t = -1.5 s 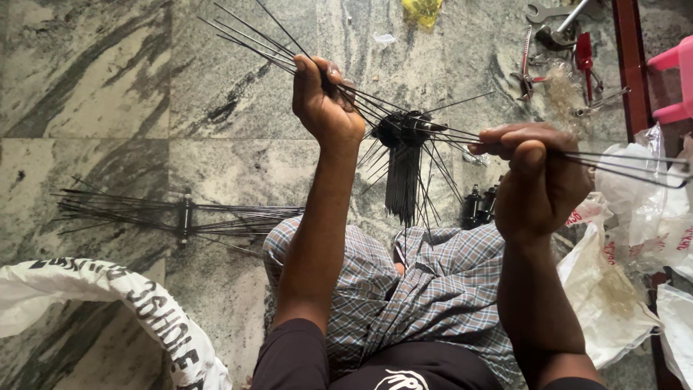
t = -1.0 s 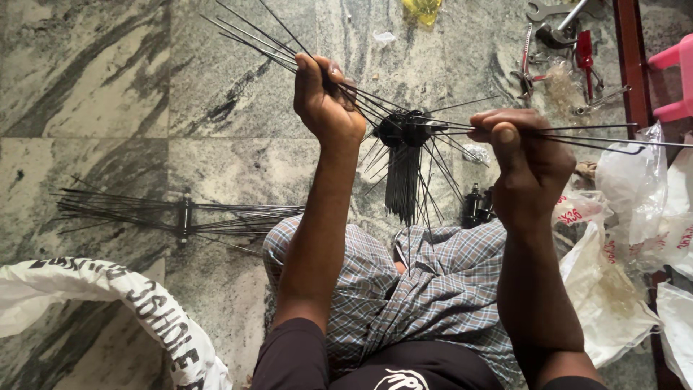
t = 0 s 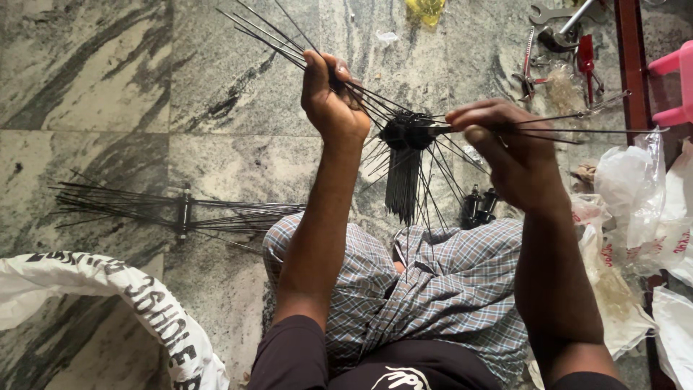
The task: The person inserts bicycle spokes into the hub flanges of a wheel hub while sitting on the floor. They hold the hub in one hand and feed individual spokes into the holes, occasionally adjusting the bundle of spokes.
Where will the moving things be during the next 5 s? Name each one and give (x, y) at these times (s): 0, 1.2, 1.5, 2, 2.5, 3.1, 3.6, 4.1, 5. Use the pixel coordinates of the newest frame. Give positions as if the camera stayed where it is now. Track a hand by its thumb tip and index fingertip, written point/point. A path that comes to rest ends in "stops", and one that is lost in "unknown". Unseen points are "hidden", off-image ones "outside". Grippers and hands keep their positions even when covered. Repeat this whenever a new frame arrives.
black wheel hub threaded with spokes: (409, 132) (420, 200) (437, 207) (452, 235) (473, 220) (451, 187) (483, 151) (462, 163) (412, 137)
left hand: (304, 56)/(327, 65) (420, 138)/(425, 145) (441, 149)/(441, 148) (487, 158)/(477, 161) (600, 89)/(552, 97) (435, 156)/(421, 129) (431, 145)/(429, 142) (466, 110)/(455, 115) (439, 111)/(436, 95)
right hand: (467, 130)/(460, 129) (402, 143)/(395, 137) (426, 123)/(418, 94) (470, 181)/(446, 140) (448, 140)/(451, 111) (487, 135)/(482, 115) (542, 127)/(533, 106) (505, 112)/(498, 87) (422, 143)/(448, 84)

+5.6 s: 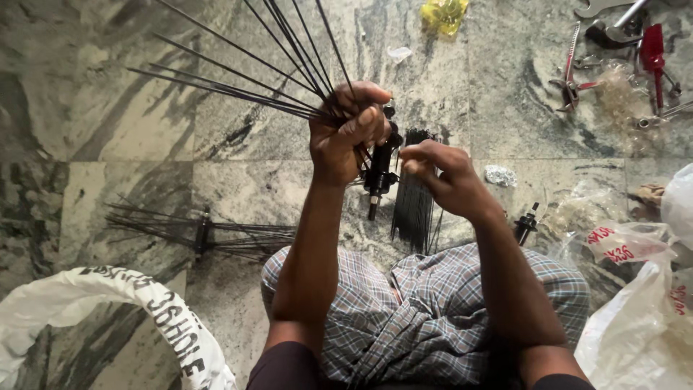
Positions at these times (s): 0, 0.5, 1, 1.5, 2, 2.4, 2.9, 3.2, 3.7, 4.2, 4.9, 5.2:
black wheel hub threaded with spokes: (381, 160) (379, 174) (374, 175) (382, 174) (379, 181) (380, 177) (373, 194) (352, 165) (223, 187) (199, 238) (205, 234) (205, 234)
left hand: (369, 112)/(381, 98) (372, 113)/(391, 97) (328, 108)/(360, 101) (345, 109)/(375, 103) (324, 108)/(359, 108) (326, 106)/(359, 105) (360, 104)/(382, 104) (307, 77)/(326, 80) (130, 162)/(154, 163) (154, 220)/(151, 237) (240, 147)/(224, 146) (359, 134)/(335, 126)
right hand: (407, 165)/(400, 158) (446, 146)/(451, 148) (426, 131)/(421, 114) (439, 129)/(433, 127) (442, 137)/(440, 137) (429, 153)/(435, 153) (420, 140)/(383, 139) (403, 178)/(352, 175) (306, 230)/(280, 201) (274, 268)/(258, 234) (284, 235)/(283, 202) (343, 198)/(344, 182)

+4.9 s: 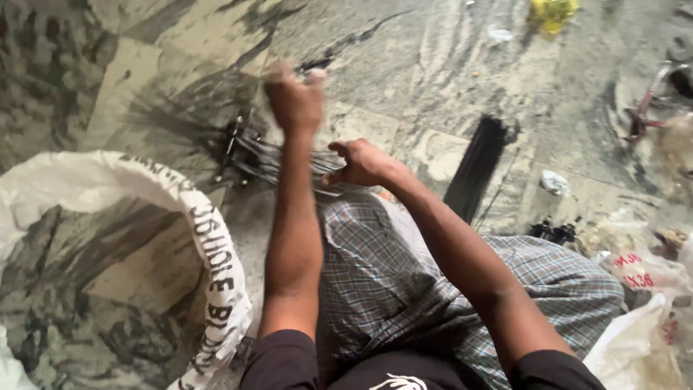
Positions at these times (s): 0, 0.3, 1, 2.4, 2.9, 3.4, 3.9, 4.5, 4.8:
bare black wheel hub: (541, 230) (541, 230) (547, 246) (466, 121) (457, 120) (458, 119) (460, 118) (474, 118) (492, 141)
handful of black spokes: hidden hidden hidden hidden (482, 172) (503, 172) (530, 172) (543, 157) (526, 161)
left hand: (311, 74)/(292, 67) (443, 102)/(418, 87) (525, 210)/(516, 198) (456, 97)/(456, 90) (453, 90)/(451, 93) (454, 91)/(451, 93) (454, 89)/(452, 92) (468, 88)/(458, 89) (489, 108)/(488, 114)
right hand: (328, 179)/(332, 147) (403, 161)/(406, 146) (546, 239)/(559, 233) (451, 171)/(479, 174) (479, 168)/(476, 170) (505, 154)/(498, 158) (524, 165)/(515, 164) (531, 164)/(521, 162) (509, 168)/(499, 167)

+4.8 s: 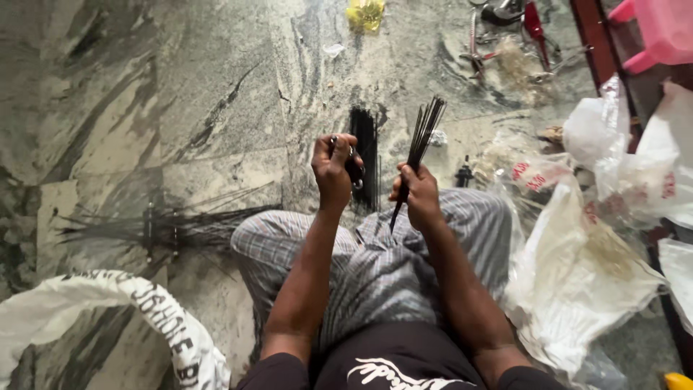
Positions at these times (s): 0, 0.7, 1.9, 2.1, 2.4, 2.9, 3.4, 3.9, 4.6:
bare black wheel hub: (349, 165) (379, 201) (409, 176) (399, 149) (389, 123) (385, 111) (378, 109) (378, 104) (385, 107)
handful of black spokes: (417, 157) (445, 164) (425, 177) (418, 155) (449, 129) (494, 102) (461, 109) (492, 110) (485, 123)
left hand: (340, 137)/(346, 140) (398, 201)/(394, 190) (427, 187)/(425, 179) (422, 161)/(413, 159) (406, 121)/(397, 118) (398, 116)/(393, 102) (390, 110)/(384, 96) (387, 107)/(383, 90) (394, 111)/(391, 95)
right hand: (405, 168)/(399, 171) (435, 179)/(430, 187) (421, 197)/(413, 194) (412, 184)/(405, 186) (434, 157)/(427, 157) (441, 122)/(434, 122) (431, 123)/(424, 122) (445, 108)/(442, 102) (432, 112)/(424, 106)

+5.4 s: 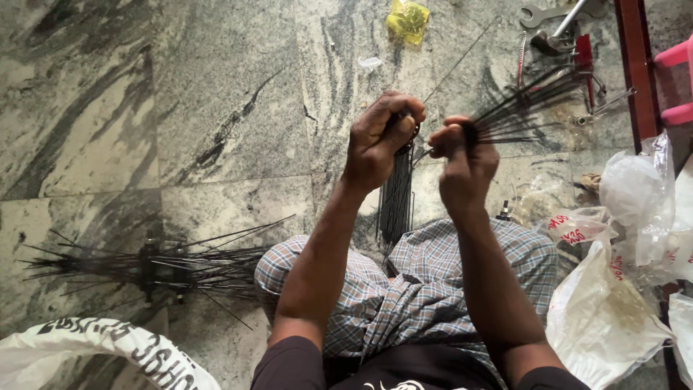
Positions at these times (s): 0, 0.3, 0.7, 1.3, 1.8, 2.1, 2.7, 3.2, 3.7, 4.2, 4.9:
handful of black spokes: (498, 117) (507, 129) (535, 146) (481, 138) (489, 171) (472, 156) (521, 134) (441, 141) (471, 134) (487, 148) (472, 111)
left hand: (411, 118)/(421, 113) (417, 127)/(417, 116) (430, 132)/(420, 121) (428, 130)/(419, 120) (407, 110)/(410, 106) (413, 123)/(403, 112) (436, 131)/(416, 121) (429, 126)/(411, 116) (428, 127)/(416, 116) (432, 132)/(421, 121) (413, 109)/(403, 105)
right hand: (453, 127)/(444, 123) (471, 132)/(461, 126) (483, 133)/(482, 124) (444, 134)/(446, 128) (464, 166)/(462, 160) (451, 172)/(448, 169) (474, 143)/(467, 141) (407, 158)/(410, 149) (439, 142)/(436, 144) (485, 136)/(481, 125) (452, 133)/(449, 141)

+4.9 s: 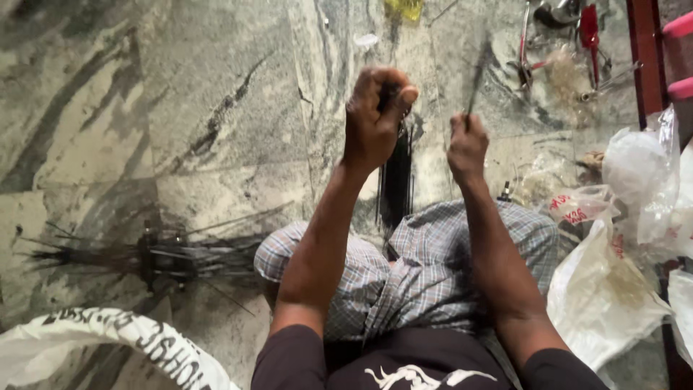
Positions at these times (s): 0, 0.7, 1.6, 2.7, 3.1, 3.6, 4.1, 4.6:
bare black wheel hub: (392, 100) (402, 96) (404, 108) (408, 107) stops
handful of black spokes: (474, 95) (467, 135) (526, 144) (501, 158) (466, 108) (525, 129) (492, 122) (528, 125)
left hand: (412, 95)/(402, 90) (422, 107)/(417, 89) (425, 111)/(419, 93) (428, 110)/(420, 92) (432, 111)/(424, 92) stops
right hand: (454, 119)/(450, 127) (447, 150)/(444, 153) (466, 125)/(465, 115) (440, 135)/(436, 126) (440, 124)/(435, 126) (464, 116)/(457, 111) (454, 118)/(446, 112) (469, 109)/(460, 102)

